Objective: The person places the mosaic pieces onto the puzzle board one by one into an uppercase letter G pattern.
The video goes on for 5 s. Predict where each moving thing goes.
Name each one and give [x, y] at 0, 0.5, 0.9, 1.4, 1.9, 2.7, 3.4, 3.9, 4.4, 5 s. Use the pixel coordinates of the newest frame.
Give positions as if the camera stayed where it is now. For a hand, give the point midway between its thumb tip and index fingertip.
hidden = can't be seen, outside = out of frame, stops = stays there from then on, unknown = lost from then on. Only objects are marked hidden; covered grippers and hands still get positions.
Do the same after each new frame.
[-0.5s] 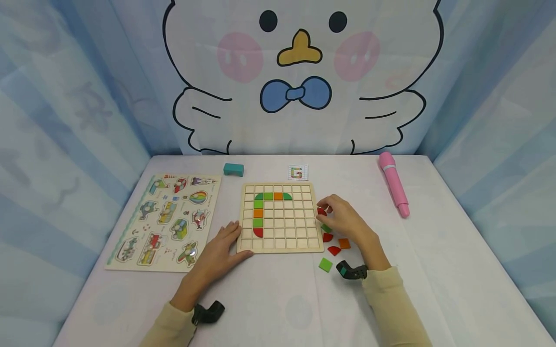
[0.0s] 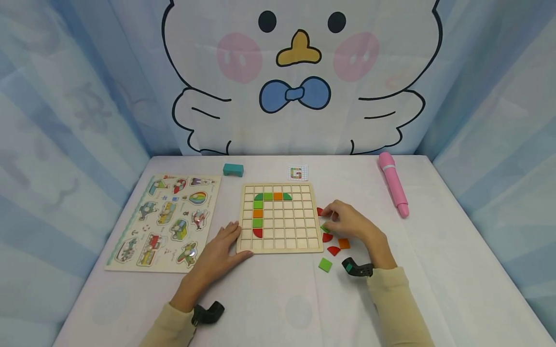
light green square tile: [326, 228] [326, 227] [327, 226] [325, 223] [314, 220] [293, 221] [276, 227] [270, 230] stops
right hand: [325, 220] [327, 224] [329, 225] [328, 223] [317, 219] [296, 220] [280, 225] [274, 228] [271, 229] [270, 231]

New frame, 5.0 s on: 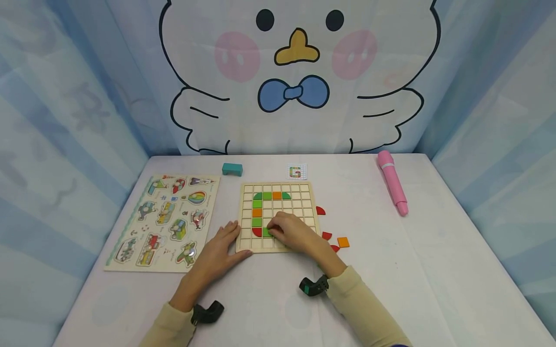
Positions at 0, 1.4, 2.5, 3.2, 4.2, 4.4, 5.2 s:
orange square tile: [343, 242] [343, 242] [343, 242] [343, 240] [333, 229] [327, 227] [305, 220]
right hand: [270, 230] [295, 217] [330, 226] [342, 240] [335, 229] [329, 227] [306, 220]

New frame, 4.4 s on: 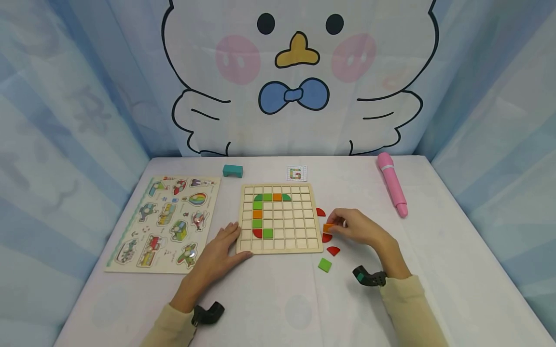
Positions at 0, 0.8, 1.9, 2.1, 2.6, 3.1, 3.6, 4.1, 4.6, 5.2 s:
orange square tile: [328, 228] [305, 221] [282, 227] [280, 229] [278, 233] stops
right hand: [330, 228] [307, 221] [284, 226] [283, 227] [281, 231] [281, 231] [285, 226] [293, 220] [303, 214] [317, 210]

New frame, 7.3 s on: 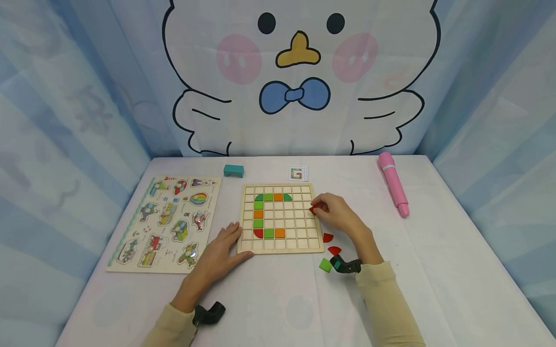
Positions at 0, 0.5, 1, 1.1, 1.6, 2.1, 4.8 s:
red quarter-circle tile: [314, 210] [301, 218] [292, 228] stops
right hand: [314, 208] [302, 216] [295, 224] [294, 226] [292, 230] [292, 230] [323, 265]

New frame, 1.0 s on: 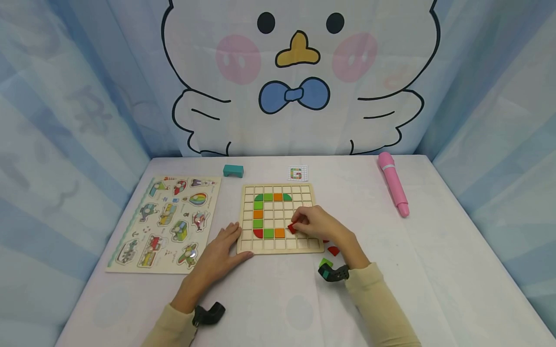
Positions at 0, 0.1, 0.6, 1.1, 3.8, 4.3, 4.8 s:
right hand: [294, 224] [294, 226] [292, 230] [291, 230] [322, 265] [328, 264] [324, 256]

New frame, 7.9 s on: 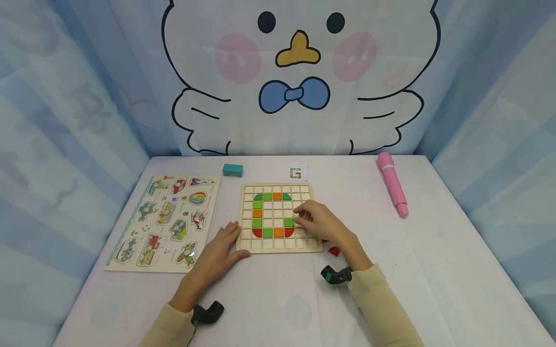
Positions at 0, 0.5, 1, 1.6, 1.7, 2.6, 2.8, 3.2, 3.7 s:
red quarter-circle tile: [325, 240] [325, 240] [325, 240] [325, 236] [326, 236] [323, 230] [320, 226] [314, 222] [299, 218]
right hand: [296, 216] [308, 219] [320, 226] [326, 236] [326, 237] [324, 227] [320, 223] [314, 219] [301, 217]

